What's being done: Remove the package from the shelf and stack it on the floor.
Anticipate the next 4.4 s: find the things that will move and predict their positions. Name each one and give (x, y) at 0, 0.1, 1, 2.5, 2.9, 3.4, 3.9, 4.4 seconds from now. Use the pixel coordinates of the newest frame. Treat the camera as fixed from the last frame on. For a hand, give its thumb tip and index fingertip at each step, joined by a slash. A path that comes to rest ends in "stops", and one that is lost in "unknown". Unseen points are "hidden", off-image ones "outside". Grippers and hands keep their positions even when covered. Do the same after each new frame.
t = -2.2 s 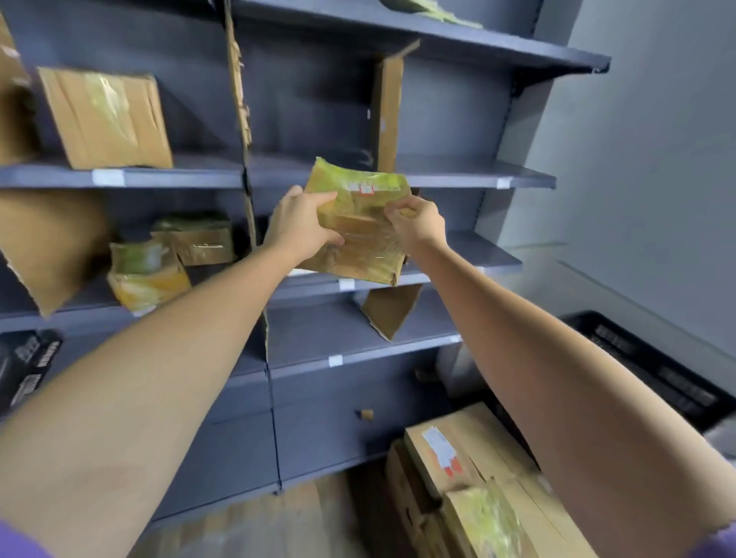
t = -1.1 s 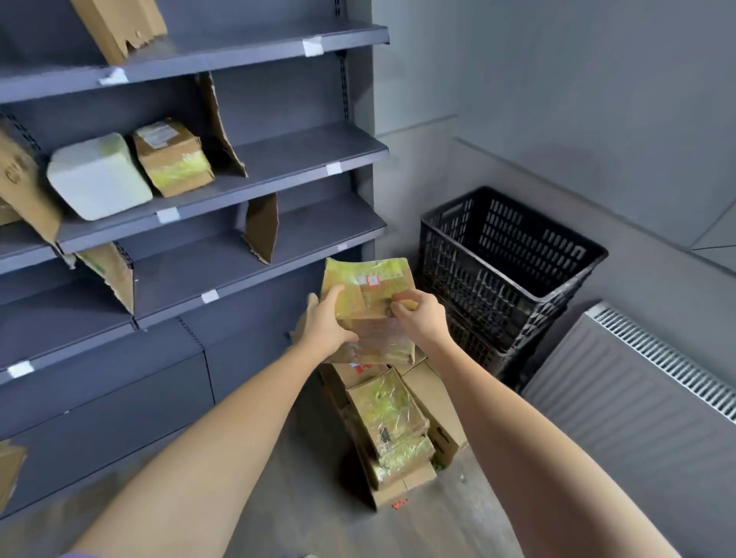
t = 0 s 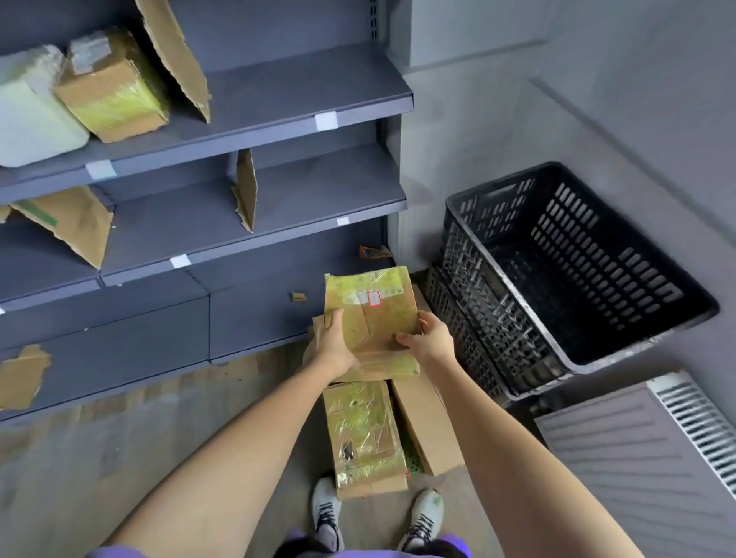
squarish cardboard box with yellow tape and red-white label: (373, 320) (374, 320) (397, 348) (340, 321) (344, 338) (347, 344) stops
left hand: (358, 368)/(341, 308) (364, 370)/(345, 311) (390, 395)/(367, 342) (338, 355)/(318, 323) (339, 360)/(328, 342) (327, 351)/(322, 335) (292, 325)/(283, 320) (131, 349)/(128, 344)
right hand: (396, 338)/(408, 317) (402, 337)/(413, 316) (425, 366)/(436, 344) (360, 333)/(365, 318) (366, 345)/(373, 332) (367, 342)/(367, 326) (334, 311)/(329, 298) (183, 314)/(177, 289)

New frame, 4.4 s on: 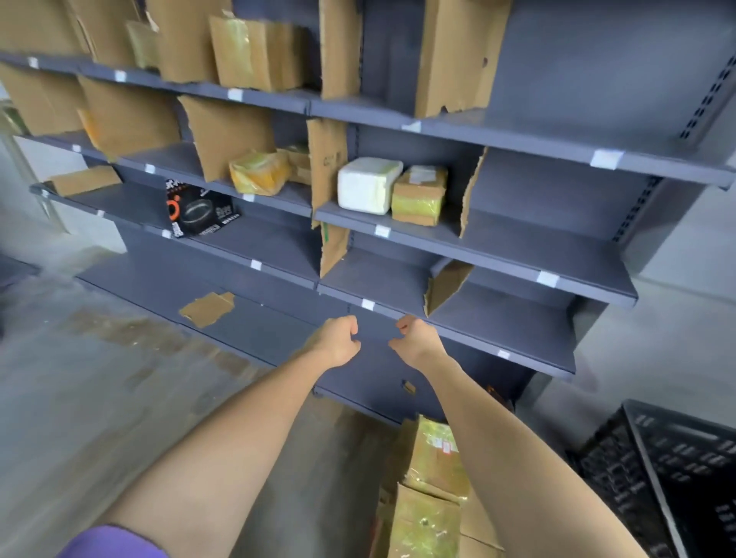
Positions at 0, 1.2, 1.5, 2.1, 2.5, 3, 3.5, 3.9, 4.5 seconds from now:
long brown cardboard box with a central tape strip: (259, 53) (259, 53) (259, 53) (260, 62) (274, 67) (269, 60) (256, 45) (245, 73) (256, 138)
left hand: (355, 340)/(353, 336) (206, 160)/(206, 157) (215, 100)/(216, 94) (227, 29)/(230, 26) (232, 20)/(234, 36) (228, 17)/(239, 26) (218, 13)/(223, 1) (214, 72)/(213, 34) (196, 155)/(218, 111)
right hand: (397, 341)/(399, 324) (245, 158)/(250, 148) (256, 88)/(260, 76) (243, 23)/(255, 29) (267, 25)/(269, 31) (254, 19)/(260, 22) (244, 16)/(247, 16) (235, 45)/(240, 37) (207, 151)/(237, 122)

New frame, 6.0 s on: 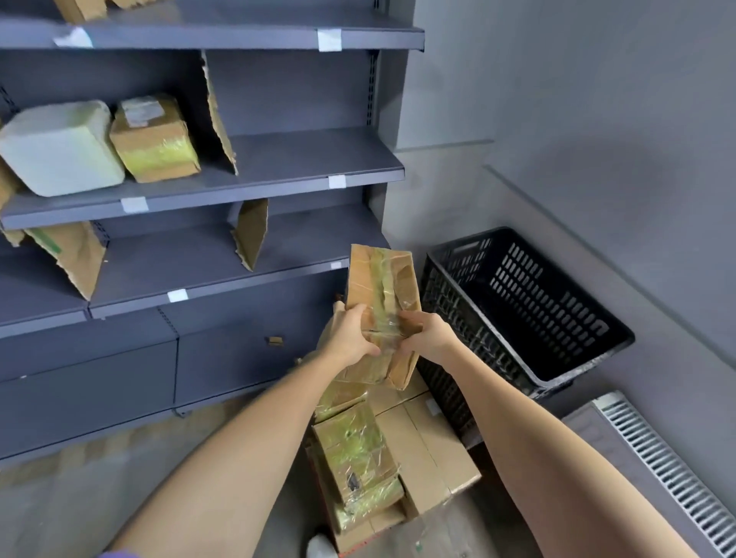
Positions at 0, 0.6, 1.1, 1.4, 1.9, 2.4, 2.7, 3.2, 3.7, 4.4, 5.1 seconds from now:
long brown cardboard box with a central tape strip: (382, 313) (386, 338) (377, 364) (373, 368) (375, 378) (375, 378) (375, 378) hidden hidden hidden hidden
left hand: (383, 350)/(363, 305) (414, 351)/(398, 327) (413, 384)/(395, 365) (401, 395)/(388, 372) (393, 378)/(379, 364) (334, 330)/(323, 318) (239, 328)/(228, 316) outside outside outside unknown
right hand: (400, 353)/(400, 314) (432, 346)/(418, 320) (423, 367)/(408, 356) (417, 378)/(403, 368) (416, 364)/(408, 362) (370, 317)/(356, 302) (281, 301)/(261, 279) outside outside outside unknown

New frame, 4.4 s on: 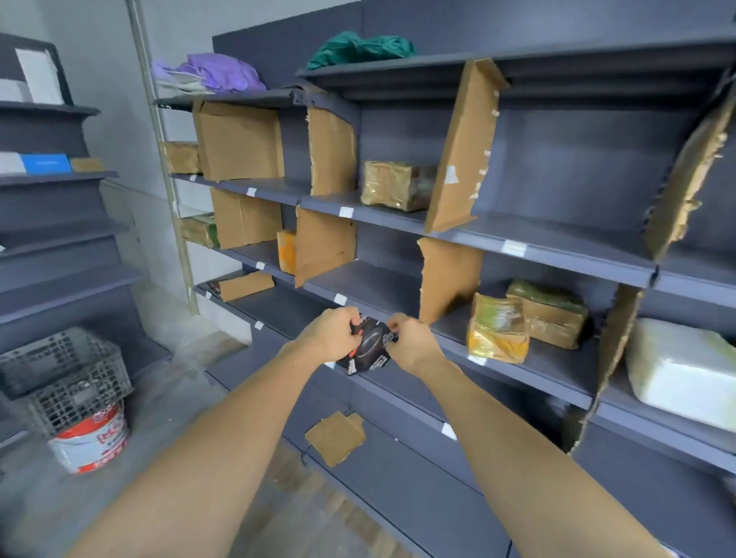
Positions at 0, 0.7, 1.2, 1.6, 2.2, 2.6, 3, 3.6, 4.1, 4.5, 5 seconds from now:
flat green-printed cardboard box: (200, 230) (200, 230) (200, 230) (200, 230) (201, 218) (215, 227) (223, 232) (217, 231) (177, 249) (153, 273) (163, 319)
left hand: (356, 335)/(356, 326) (190, 268)/(193, 263) (181, 235)/(179, 231) (169, 228)/(169, 225) (178, 215)/(181, 213) (195, 217)/(196, 216) (211, 215)/(205, 221) (203, 217)/(197, 225) (159, 232)/(156, 243) (139, 254)/(139, 259) (148, 287)/(160, 284)
right hand: (396, 344)/(387, 329) (222, 270)/(226, 259) (207, 241)/(209, 236) (196, 232)/(196, 233) (192, 220)/(202, 218) (209, 219)/(230, 219) (218, 216)/(240, 224) (210, 218)/(229, 224) (161, 237)/(185, 240) (132, 261)/(146, 267) (135, 304)/(149, 327)

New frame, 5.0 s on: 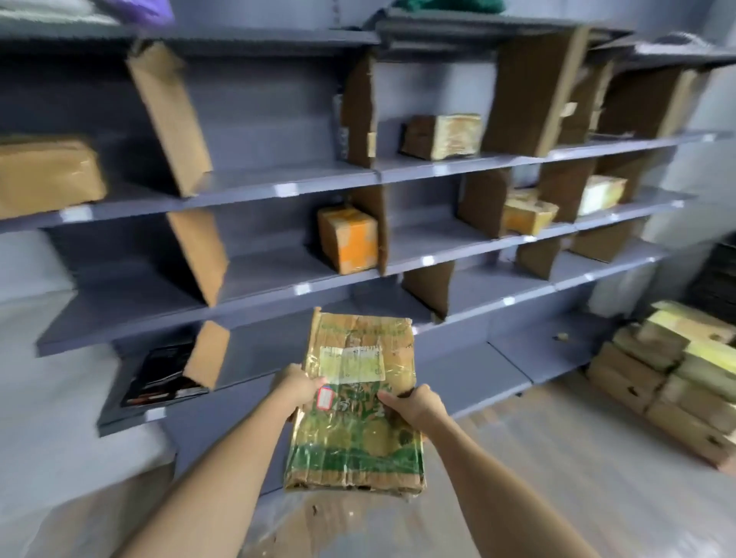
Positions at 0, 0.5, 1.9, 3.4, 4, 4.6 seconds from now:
flat green-printed cardboard box: (357, 400) (512, 395) outside outside outside outside
left hand: (327, 377)/(298, 375) (491, 362)/(458, 356) outside/(727, 317) outside outside outside
right hand: (378, 391)/(410, 398) (547, 390)/(581, 407) outside outside outside outside

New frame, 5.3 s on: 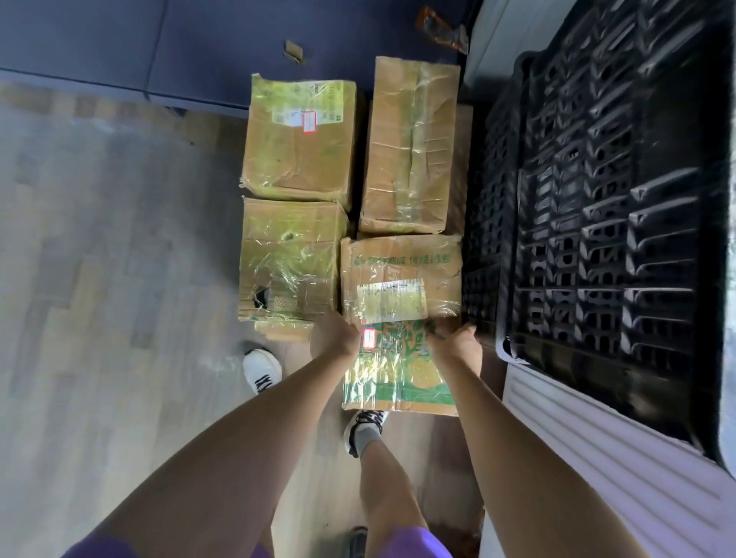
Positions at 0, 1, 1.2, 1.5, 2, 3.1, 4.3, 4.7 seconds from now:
flat green-printed cardboard box: (401, 323) (405, 300) (403, 301) (403, 301) (403, 301) hidden hidden hidden
left hand: (354, 318)/(336, 325) (362, 320)/(351, 313) (358, 308)/(344, 291) (337, 288)/(323, 258) (129, 184)/(137, 129) unknown
right hand: (427, 326)/(464, 332) (435, 323)/(457, 301) (428, 311)/(442, 294) (429, 298)/(451, 272) (339, 198)/(406, 97) unknown

